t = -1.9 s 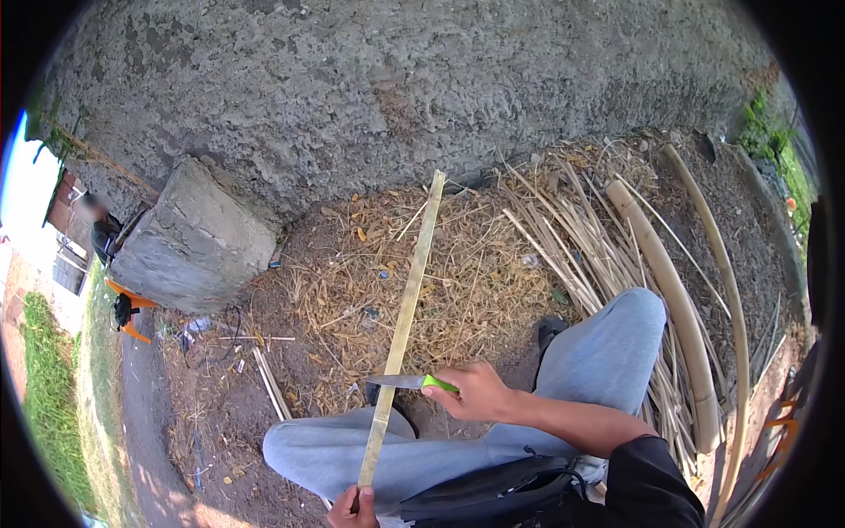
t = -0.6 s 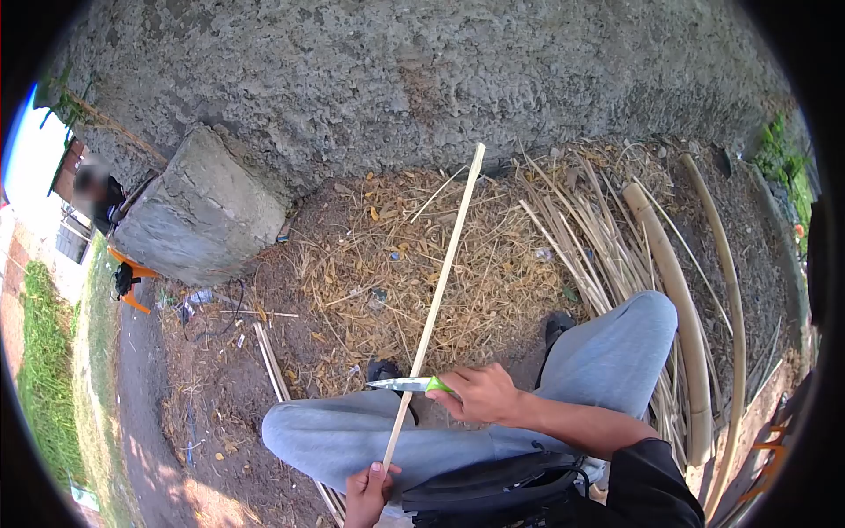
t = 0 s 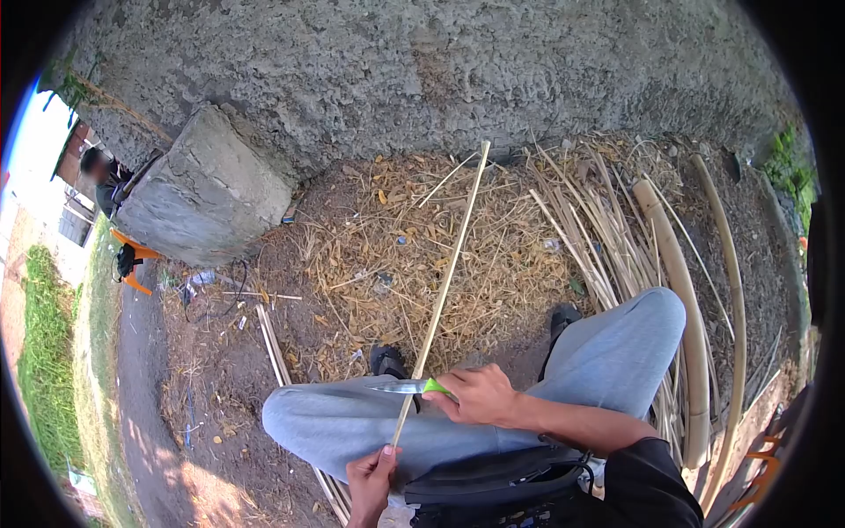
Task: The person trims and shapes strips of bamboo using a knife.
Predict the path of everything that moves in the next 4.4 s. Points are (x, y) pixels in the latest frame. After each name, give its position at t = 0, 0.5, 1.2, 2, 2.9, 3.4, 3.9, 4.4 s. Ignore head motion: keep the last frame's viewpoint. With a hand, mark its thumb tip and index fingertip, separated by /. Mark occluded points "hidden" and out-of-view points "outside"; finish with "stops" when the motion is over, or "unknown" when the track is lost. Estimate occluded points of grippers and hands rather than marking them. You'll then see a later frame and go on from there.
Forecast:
flat bamboo strip: (440, 301) (432, 298) (434, 286) (445, 309) (416, 308) (430, 286) (440, 286) (439, 286)
green-handled knife: (425, 387) (444, 341) (446, 341) (493, 264) (545, 225) (434, 376) (434, 372) (439, 357)
left hand: (389, 449)/(400, 454) (389, 450)/(397, 456) (382, 454)/(389, 477) (379, 468)/(387, 490) (359, 488)/(364, 510) (380, 449)/(394, 469) (387, 447)/(397, 466) (390, 450)/(395, 475)
right hand: (430, 398)/(449, 388) (443, 355)/(460, 352) (453, 335)/(472, 334) (492, 275)/(503, 281) (541, 235)/(543, 258) (437, 387)/(454, 380) (435, 384)/(454, 376) (446, 352)/(463, 349)

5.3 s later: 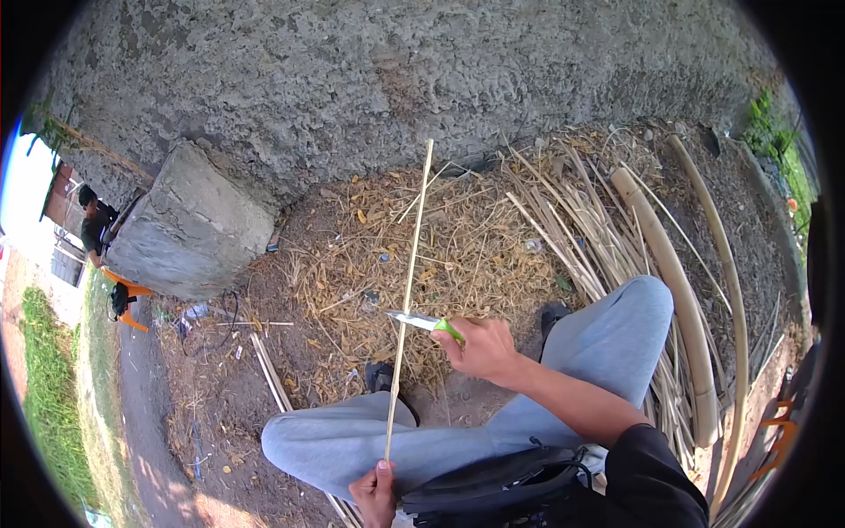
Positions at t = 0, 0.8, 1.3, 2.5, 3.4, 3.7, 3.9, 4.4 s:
flat bamboo strip: (407, 304) (432, 312) (433, 324) (451, 344) (427, 329) (430, 323) (433, 309) (437, 292)
green-handled knife: (437, 325) (465, 274) (475, 268) (499, 252) (503, 272) (498, 272) (495, 279) (504, 280)
left hand: (382, 465)/(392, 487) (387, 477)/(396, 490) (383, 487)/(393, 505) (385, 495)/(388, 509) (373, 489)/(391, 504) (380, 486)/(393, 505) (399, 483)/(404, 491) (412, 466)/(411, 471)
right hand: (432, 344)/(450, 342) (463, 288)/(479, 293) (479, 273)/(494, 283) (501, 255)/(513, 271) (500, 280)/(513, 290) (499, 283)/(509, 286) (493, 290)/(500, 283) (501, 287)/(495, 295)

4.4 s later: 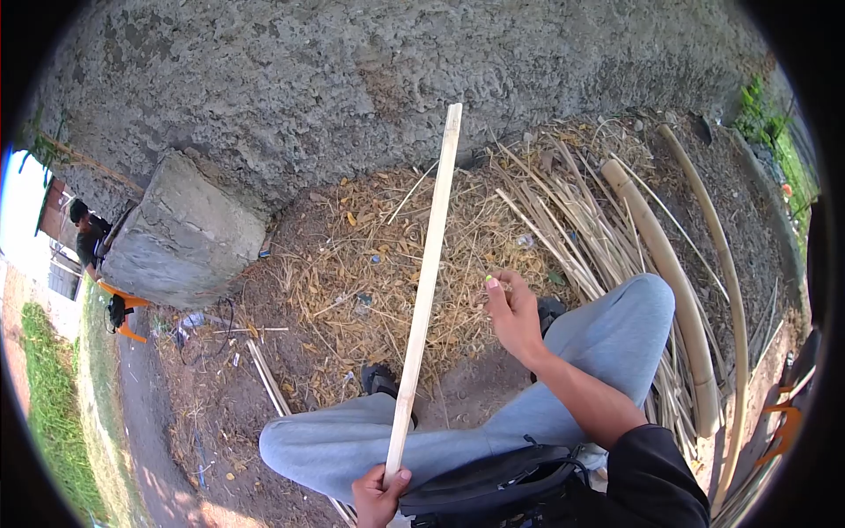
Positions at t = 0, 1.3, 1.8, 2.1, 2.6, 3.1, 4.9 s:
flat bamboo strip: (425, 293) (408, 304) (410, 302) (401, 306) (417, 328) (420, 330) (420, 371)
green-handled knife: (491, 279) (419, 374) (416, 373) (412, 375) (435, 299) (460, 269) (441, 323)
left hand: (407, 468)/(406, 473) (388, 453)/(406, 451) (394, 452)/(405, 444) (392, 451)/(405, 446) (395, 467)/(408, 464) (380, 489)/(394, 504) (365, 523)/outside
right hand: (488, 287)/(483, 295) (422, 383)/(431, 371) (422, 367)/(435, 361) (418, 368)/(429, 363) (434, 317)/(444, 314) (453, 288)/(462, 284) (449, 313)/(456, 310)

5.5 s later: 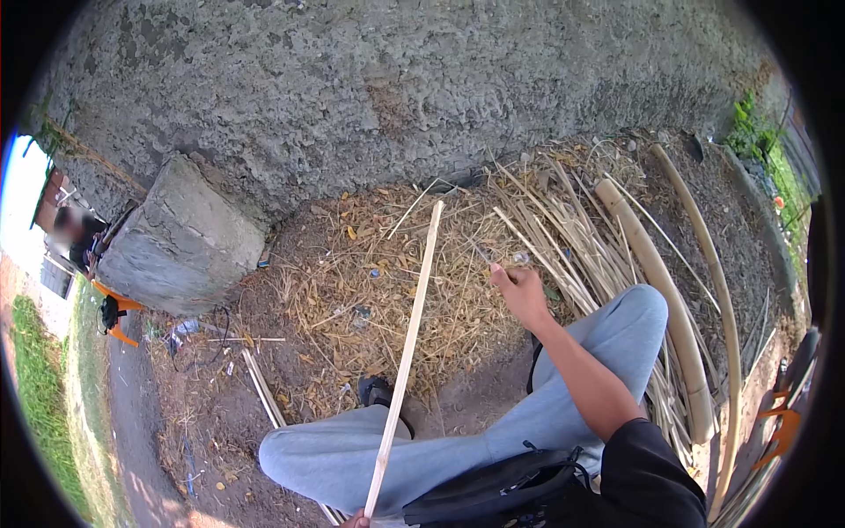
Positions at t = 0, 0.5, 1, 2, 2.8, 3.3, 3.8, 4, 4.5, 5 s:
flat bamboo strip: (407, 359) (412, 328) (425, 311) (412, 311) (433, 366) (449, 354) (453, 354) (454, 354) (446, 365) (454, 365)
green-handled knife: (494, 265) (482, 294) (433, 393) (432, 358) (490, 258) (535, 249) (533, 235) (538, 234) (542, 227) (556, 222)
left hand: (363, 521)/outside (388, 487)/(384, 474) (400, 474)/(399, 462) (393, 465)/(400, 489) (380, 514)/outside (370, 510)/(370, 504) (367, 508)/(364, 501) (365, 510)/(361, 502) (355, 517)/(351, 509) (351, 515)/(345, 506)
right hand: (495, 268)/(497, 287) (482, 302)/(481, 312) (439, 398)/(443, 387) (439, 352)/(449, 349) (488, 267)/(496, 276) (540, 241)/(523, 256) (513, 238)/(508, 242) (513, 238)/(509, 241) (523, 229)/(517, 228) (535, 227)/(532, 232)

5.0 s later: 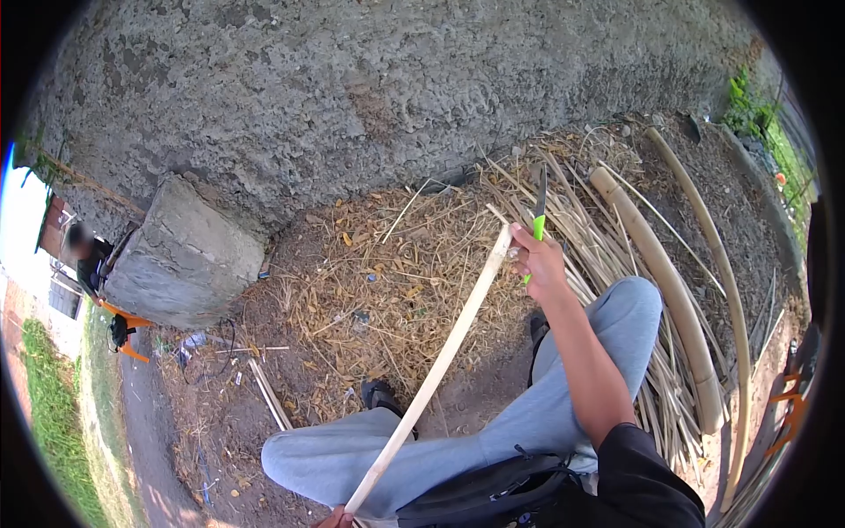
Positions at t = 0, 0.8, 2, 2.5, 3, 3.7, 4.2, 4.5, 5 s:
flat bamboo strip: (438, 370) (442, 364) hidden hidden (443, 378) (442, 375) (435, 368) (427, 371) (423, 340)
green-handled knife: (539, 219) (542, 209) hidden hidden (518, 228) (521, 222) (527, 218) (531, 217) (426, 360)

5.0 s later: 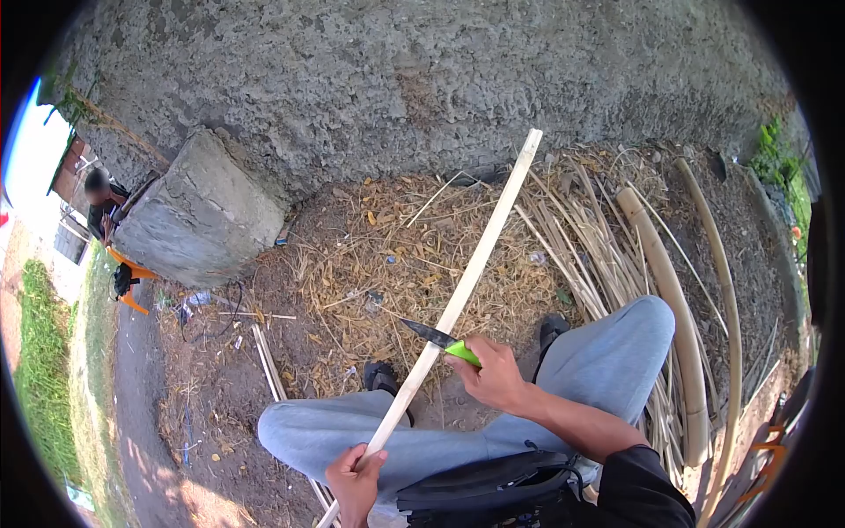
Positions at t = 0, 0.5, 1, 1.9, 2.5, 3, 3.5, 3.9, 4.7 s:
flat bamboo strip: (445, 326) (455, 333) (460, 327) (440, 314) (442, 306) (440, 307) (444, 331) (451, 360) (406, 304)
green-handled knife: (450, 345) (498, 308) (497, 308) (434, 375) (435, 381) (435, 387) (470, 316) (516, 258) (436, 380)
left hand: (384, 457)/(373, 453) (388, 451)/(377, 450) (386, 451)/(372, 441) (396, 446)/(398, 451) (389, 440)/(400, 452) (392, 443)/(407, 461) (389, 466)/(398, 480) (369, 499)/(372, 517) (392, 458)/(395, 466)
right hand: (452, 358)/(462, 348) (468, 325)/(470, 319) (472, 323)/(471, 336) (436, 385)/(454, 378) (434, 391)/(447, 386) (434, 397)/(452, 392) (465, 333)/(481, 338) (512, 264)/(522, 281) (437, 390)/(453, 384)

